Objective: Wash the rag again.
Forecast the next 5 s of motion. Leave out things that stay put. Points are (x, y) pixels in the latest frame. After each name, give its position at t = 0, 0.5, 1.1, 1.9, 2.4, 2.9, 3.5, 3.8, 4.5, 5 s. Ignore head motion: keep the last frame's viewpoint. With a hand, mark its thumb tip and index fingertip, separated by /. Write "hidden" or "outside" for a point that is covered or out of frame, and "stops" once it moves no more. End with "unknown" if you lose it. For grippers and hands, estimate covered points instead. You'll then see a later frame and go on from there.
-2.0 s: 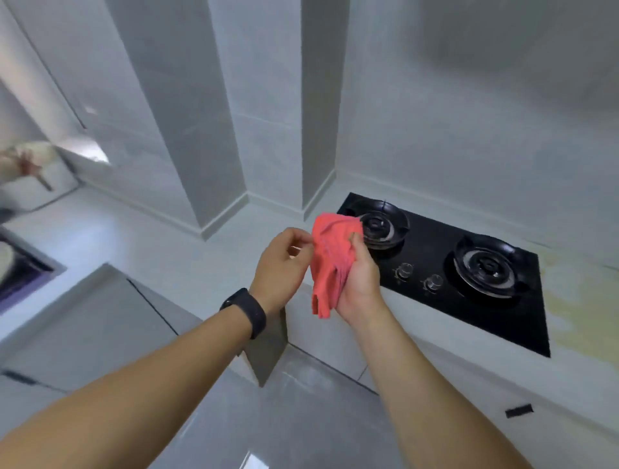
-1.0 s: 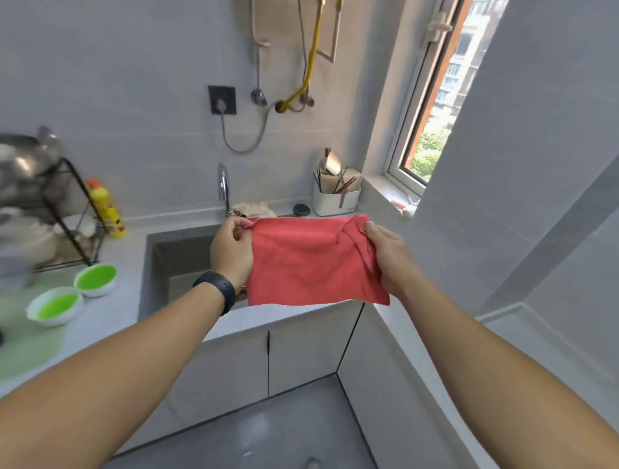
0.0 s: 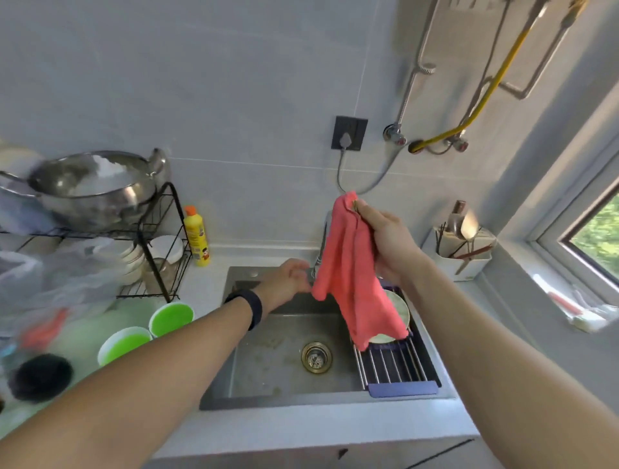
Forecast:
red cleaning rag: (355, 274) (302, 275) (285, 284) (294, 320) (288, 269) (303, 262) (271, 284) (276, 283) (296, 287) (303, 289)
left hand: (311, 287)/(311, 269) (302, 256)/(304, 252) (279, 253)/(267, 227) (290, 287)/(292, 266) (298, 286)/(295, 277) (302, 299)/(303, 299) (257, 258)/(292, 277) (286, 278)/(292, 284) (295, 292)/(295, 281) (306, 295)/(301, 294)
right hand: (348, 201)/(341, 220) (369, 227)/(351, 246) (308, 275)/(311, 275) (303, 272)/(292, 281) (298, 233)/(290, 227) (322, 198)/(315, 197) (288, 298)/(286, 295) (306, 281)/(292, 266) (298, 300)/(296, 274) (308, 294)/(312, 290)

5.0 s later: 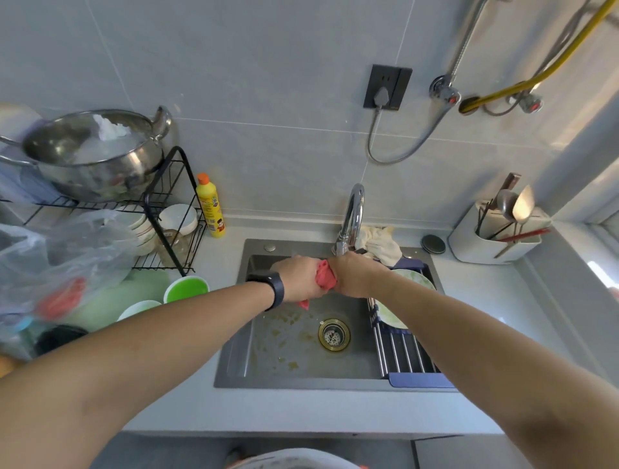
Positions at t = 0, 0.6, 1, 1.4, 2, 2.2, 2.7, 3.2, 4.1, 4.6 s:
red cleaning rag: (324, 276) (308, 280) (324, 273) (325, 252) (325, 272) (326, 275) (315, 269) (324, 270) (322, 255) (327, 269)
left hand: (328, 283)/(321, 282) (335, 283)/(325, 289) (318, 275)/(318, 262) (322, 265)/(321, 261) (323, 277)/(321, 265) (320, 268)/(327, 257) (330, 277)/(323, 281) (319, 271)/(320, 259) (330, 288)/(315, 285) (326, 274)/(322, 267)
right hand: (329, 281)/(334, 276) (326, 277)/(315, 248) (322, 289)/(330, 287) (329, 273)/(338, 231) (331, 283)/(335, 285) (326, 301)/(324, 293) (326, 286)/(320, 239) (332, 279)/(337, 288) (314, 273)/(302, 255) (328, 272)/(335, 270)

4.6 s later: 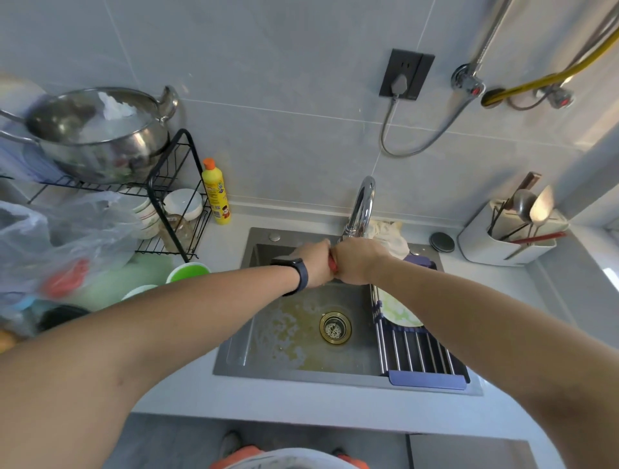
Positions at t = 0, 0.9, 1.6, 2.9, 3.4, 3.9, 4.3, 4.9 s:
red cleaning rag: (333, 263) (334, 256) (360, 250) (450, 321) outside outside outside hidden
left hand: (331, 268)/(327, 261) (323, 241)/(333, 230) (344, 234)/(357, 249) (370, 277)/(368, 278) (553, 446)/(578, 399) outside unknown
right hand: (333, 266)/(341, 265) (315, 271)/(327, 270) (386, 246)/(389, 235) (588, 277)/(561, 294) outside outside unknown

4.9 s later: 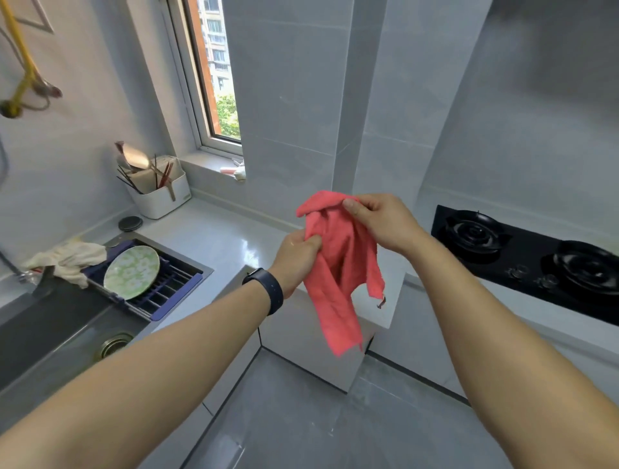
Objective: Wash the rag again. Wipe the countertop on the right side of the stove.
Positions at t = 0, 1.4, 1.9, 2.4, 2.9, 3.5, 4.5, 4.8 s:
red cleaning rag: (340, 261) (313, 250) (312, 234) (312, 228) (319, 231) (407, 333) outside outside
left hand: (317, 244)/(321, 248) (258, 220)/(259, 205) (258, 226)/(251, 180) (257, 196)/(255, 175) (258, 193)/(265, 183) (361, 273)/(365, 277) outside outside
right hand: (344, 201)/(338, 215) (363, 232)/(371, 201) (370, 223)/(364, 222) (380, 208)/(384, 192) (392, 215)/(391, 208) (487, 311)/(488, 318) outside outside

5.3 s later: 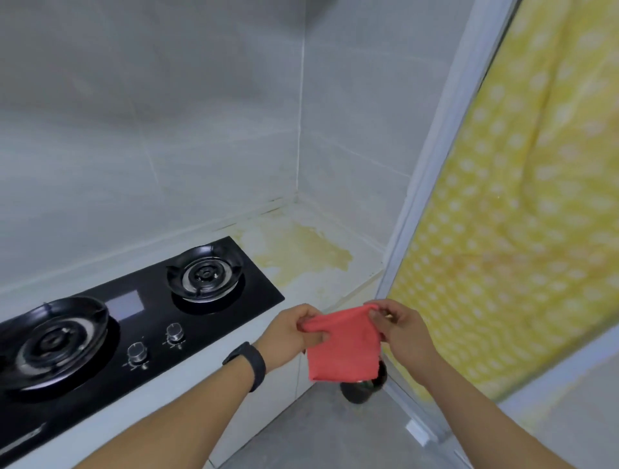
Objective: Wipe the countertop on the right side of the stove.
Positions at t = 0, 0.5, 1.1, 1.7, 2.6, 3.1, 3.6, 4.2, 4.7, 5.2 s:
red cleaning rag: (343, 344) (324, 288) (345, 237) (346, 238) (324, 248) (328, 277) (305, 272) (305, 282) (284, 269) (263, 250)
left hand: (325, 340)/(321, 329) (308, 284)/(307, 277) (320, 253)/(320, 252) (339, 254)/(330, 252) (304, 247)/(303, 247) (302, 257)/(306, 259) (287, 294)/(289, 295) (267, 295)/(256, 290) stops
right hand: (371, 312)/(364, 308) (346, 271)/(343, 269) (341, 225)/(336, 223) (344, 221)/(338, 217) (344, 237)/(339, 239) (334, 248)/(333, 250) (319, 280)/(317, 275) (288, 285)/(289, 271) (268, 274)/(262, 263) (250, 254)/(243, 244)

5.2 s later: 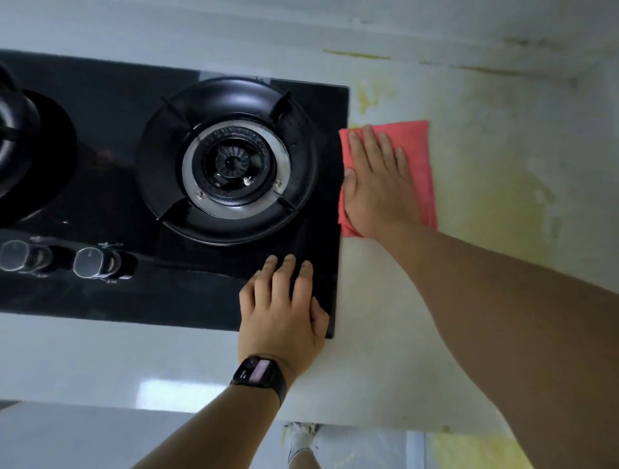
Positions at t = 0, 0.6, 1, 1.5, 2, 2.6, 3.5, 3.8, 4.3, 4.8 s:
red cleaning rag: (389, 178) (391, 165) (395, 325) (399, 381) (424, 291) (394, 150) (354, 86) (343, 83) (372, 117) (376, 224)
right hand: (353, 171)/(359, 133) (356, 154)/(366, 119) (357, 316)/(368, 273) (358, 367)/(371, 320) (386, 278)/(396, 239) (358, 144)/(361, 108) (313, 81)/(308, 56) (297, 76)/(293, 55) (335, 110)/(321, 84) (337, 230)/(318, 201)

